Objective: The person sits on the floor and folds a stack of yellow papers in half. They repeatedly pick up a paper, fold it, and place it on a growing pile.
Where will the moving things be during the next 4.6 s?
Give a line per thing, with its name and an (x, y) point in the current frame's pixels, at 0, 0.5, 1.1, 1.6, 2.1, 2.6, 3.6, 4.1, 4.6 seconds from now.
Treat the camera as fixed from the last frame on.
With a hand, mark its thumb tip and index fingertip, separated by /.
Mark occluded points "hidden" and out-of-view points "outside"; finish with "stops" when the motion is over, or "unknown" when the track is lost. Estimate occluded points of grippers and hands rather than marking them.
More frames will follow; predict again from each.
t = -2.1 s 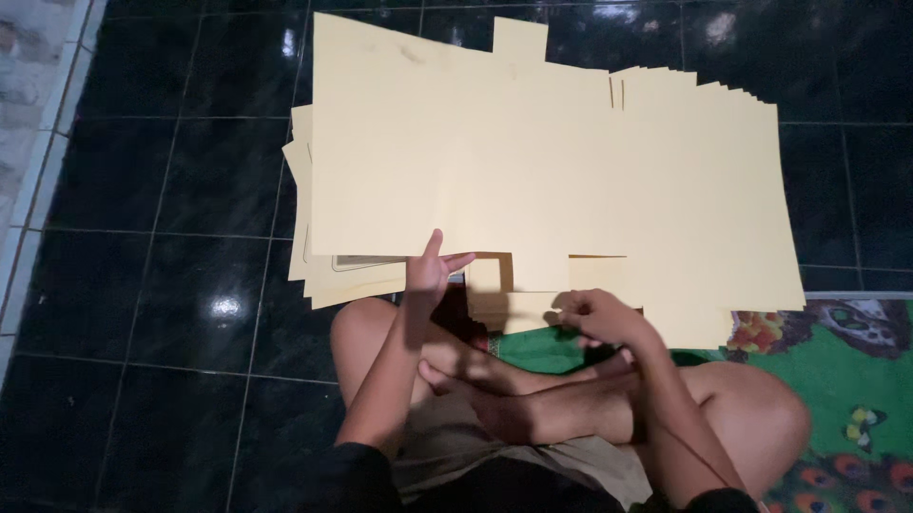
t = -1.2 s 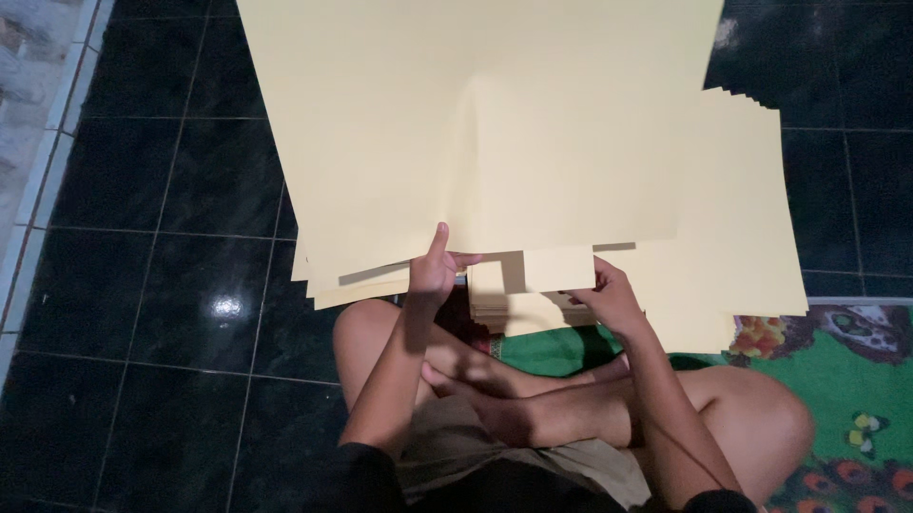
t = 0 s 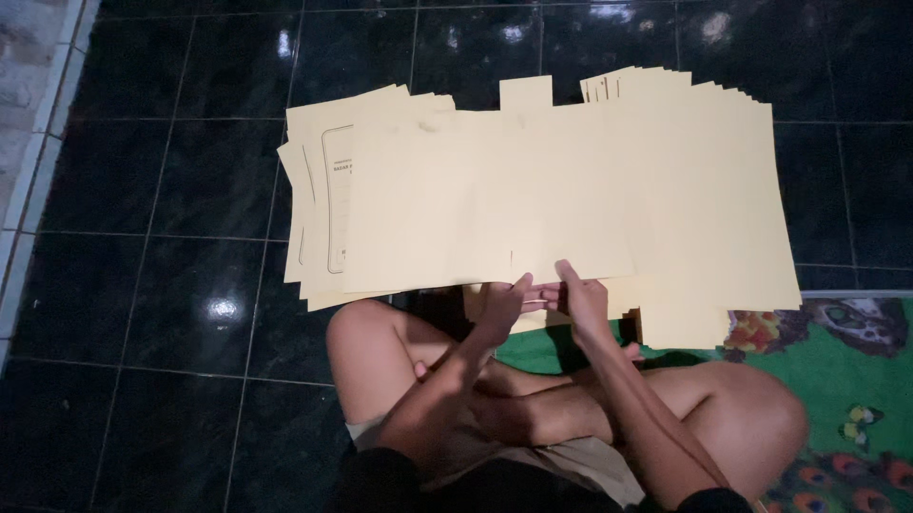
yellow paper folder: (488, 197) (472, 188) (459, 192) (462, 203) (464, 255) (472, 192) (477, 184) (520, 225) (490, 179)
left hand: (537, 275)/(536, 298) (508, 262)/(509, 272) (496, 278)/(497, 285) (539, 300)/(547, 317) (502, 388)/(502, 391) (576, 297)/(575, 302) (580, 274)/(589, 302) (505, 336)/(499, 315) (496, 288)/(496, 280)
right hand: (560, 263)/(552, 287) (611, 249)/(624, 238) (570, 254)/(565, 272) (569, 262)/(570, 282) (625, 235)/(626, 254) (589, 255)/(592, 279) (587, 249)/(586, 281) (652, 230)/(659, 232) (569, 263)/(598, 262)

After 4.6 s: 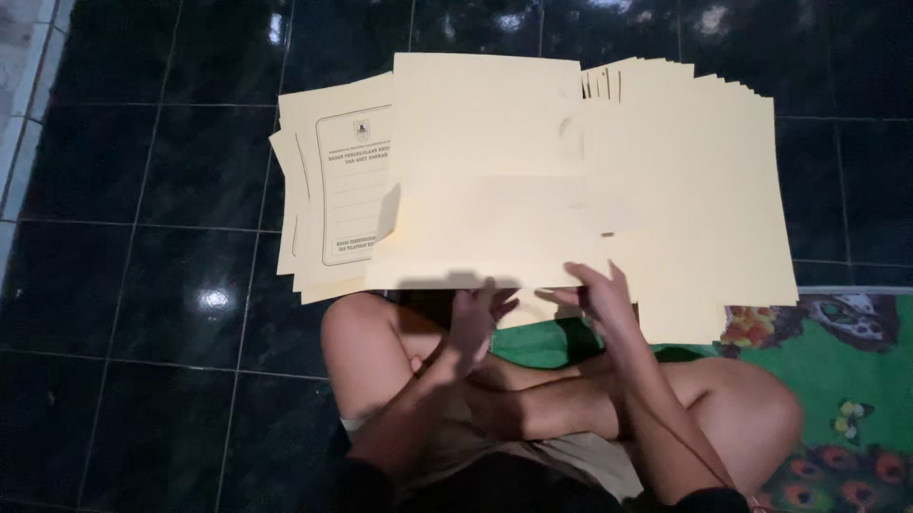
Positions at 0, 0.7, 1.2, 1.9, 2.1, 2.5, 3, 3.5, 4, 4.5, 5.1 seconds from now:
yellow paper folder: (488, 174) (481, 196) (484, 213) (486, 240) (479, 240) (486, 238) (487, 248) (497, 212) (545, 198) (524, 233) (560, 178)
left hand: (493, 284)/(493, 277) (503, 309)/(493, 309) (559, 351)/(534, 324) (531, 367)/(538, 374) (532, 364)/(524, 360) (542, 344)/(522, 356) (503, 335)/(487, 328) (426, 278)/(446, 267) (521, 278)/(514, 273) (498, 305)/(484, 331) (532, 275)/(513, 284)
right hand: (567, 261)/(596, 259) (545, 257)/(558, 272) (562, 247)/(563, 261) (584, 245)/(583, 238) (570, 254)/(575, 232) (600, 250)/(580, 265) (566, 277)/(589, 239) (538, 297)/(544, 291) (540, 266)/(565, 280) (616, 226)/(609, 249) (575, 247)/(590, 271)

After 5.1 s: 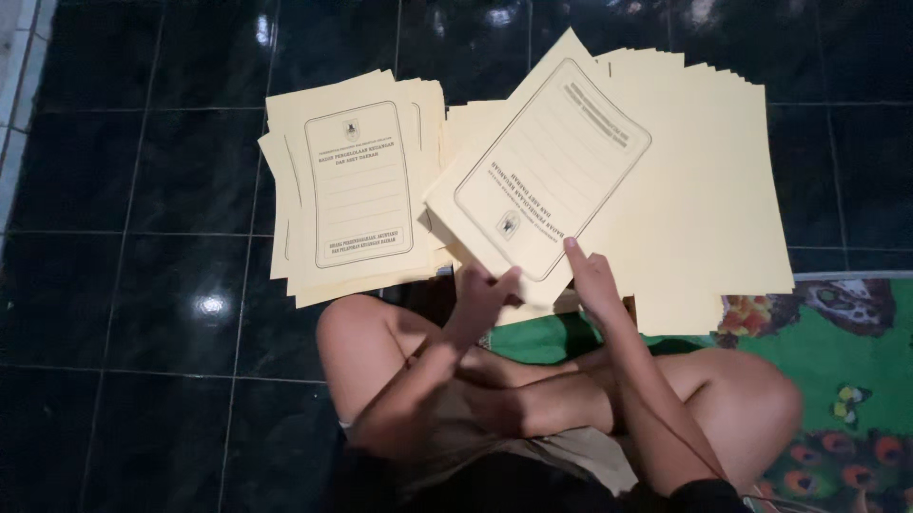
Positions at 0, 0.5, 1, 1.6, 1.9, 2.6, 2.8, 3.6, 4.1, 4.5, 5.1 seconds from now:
yellow paper folder: (549, 171) (520, 231) (551, 158) (540, 203) (543, 204) (508, 225) (512, 200) (505, 190) (512, 181) (514, 193) (523, 178)
left hand: (524, 270)/(506, 279) (483, 326)/(470, 354) (531, 268)/(525, 278) (479, 290)/(474, 281) (526, 258)/(516, 237) (456, 213)/(422, 205) (467, 230)/(443, 216) (410, 184)/(414, 196) (464, 236)/(453, 233) (376, 177)/(395, 180) (453, 202)/(458, 220)
right hand: (567, 240)/(582, 264) (632, 202)/(617, 226) (562, 237)/(575, 265) (629, 222)/(625, 238) (565, 256)/(558, 259) (543, 282)/(541, 289) (529, 281)/(536, 282) (537, 283)/(564, 266) (555, 253)/(596, 262) (561, 286)/(570, 267) (571, 253)/(590, 248)

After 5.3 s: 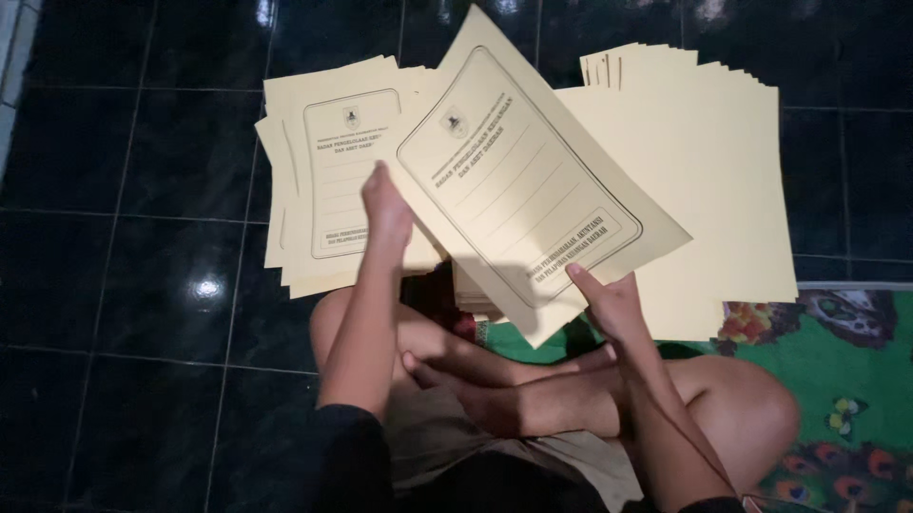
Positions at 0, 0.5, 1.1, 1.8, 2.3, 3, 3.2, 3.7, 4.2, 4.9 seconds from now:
yellow paper folder: (522, 182) (509, 196) (346, 199) (348, 185) stops
yellow paper folder: (668, 185) (668, 185) (668, 185) (595, 196) (548, 193) (470, 162) (486, 177) (489, 191) (482, 210) (484, 210)
left hand: (386, 166)/(402, 169) (488, 263)/(458, 244) (337, 234)/(307, 214) (505, 291)/(472, 245) (545, 291)/(522, 274) (475, 236)/(490, 252) (513, 271)/(512, 270) (559, 250)/(558, 266) (575, 250)/(569, 252) (585, 266)/(560, 260)
right hand: (565, 265)/(584, 238) (563, 248)/(572, 246) (501, 275)/(504, 250) (560, 274)/(553, 267) (507, 296)/(499, 275) (544, 257)/(538, 267) (561, 243)/(557, 262) (571, 236)/(574, 266) (593, 232)/(578, 265) (595, 236)/(584, 272)

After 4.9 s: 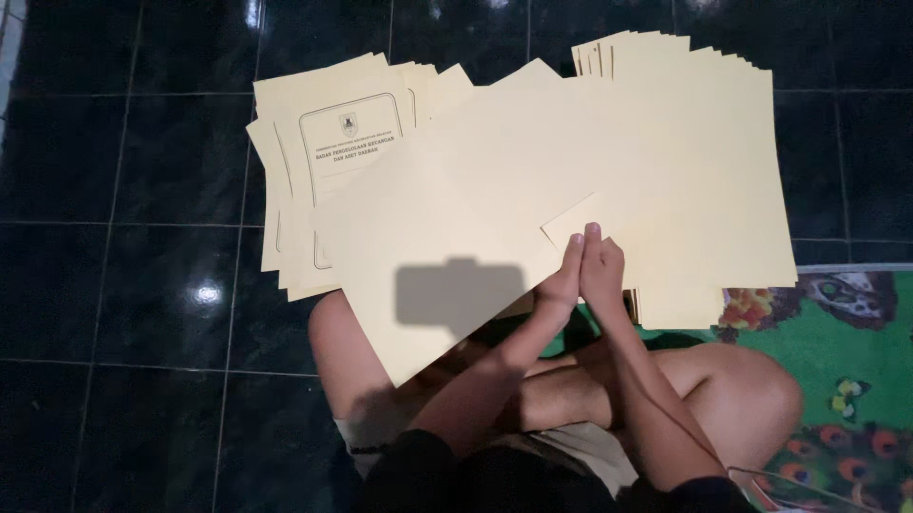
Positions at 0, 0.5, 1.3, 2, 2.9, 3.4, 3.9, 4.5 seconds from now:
yellow paper folder: (478, 204) (486, 196) (490, 181) (500, 196) (507, 176) (509, 170) (478, 176) (488, 170)
left hand: (582, 257)/(557, 251) (573, 253)/(558, 257) (571, 246)/(549, 236) (581, 239)/(551, 231) (550, 239)/(556, 258) (545, 231)/(533, 247) (513, 242)/(528, 287) (498, 236)/(518, 275)
right hand: (592, 226)/(582, 263) (589, 227)/(571, 265) (594, 231)/(577, 258) (617, 220)/(596, 255) (619, 221)/(604, 251) (614, 224)/(594, 253) (566, 239)/(553, 282) (564, 240)/(552, 281)

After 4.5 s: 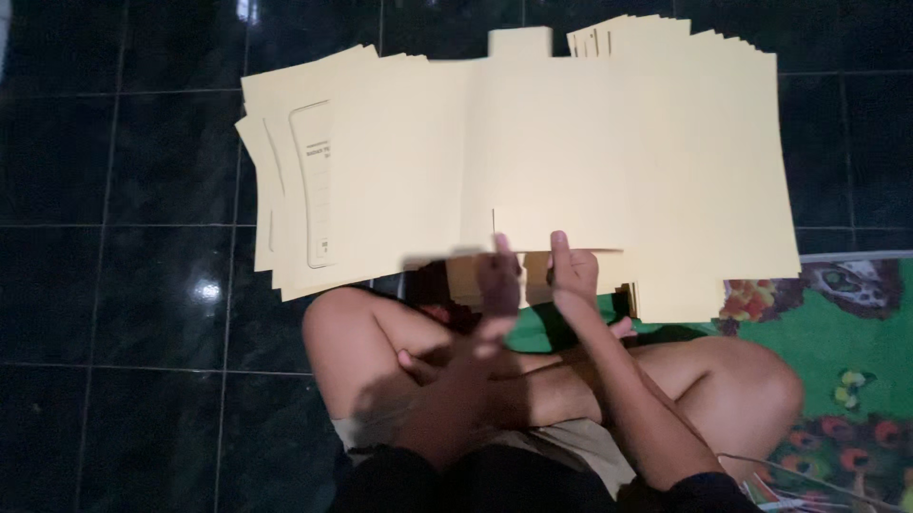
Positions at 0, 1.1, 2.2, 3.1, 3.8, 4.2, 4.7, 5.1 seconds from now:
yellow paper folder: (478, 160) (461, 153) (439, 217) (446, 214) (448, 214) (446, 153) (457, 210) (461, 171)
left hand: (492, 227)/(513, 266) (481, 254)/(492, 265) (519, 347)/(502, 329) (546, 313)/(517, 330) (553, 339)/(547, 339) (577, 251)/(556, 285) (561, 313)/(521, 330) (576, 283)/(558, 294)
right hand: (559, 230)/(548, 272) (599, 218)/(594, 211) (598, 196)/(589, 225) (598, 199)/(590, 209) (617, 200)/(611, 228) (566, 223)/(556, 246) (620, 192)/(607, 201) (601, 203)/(589, 217)

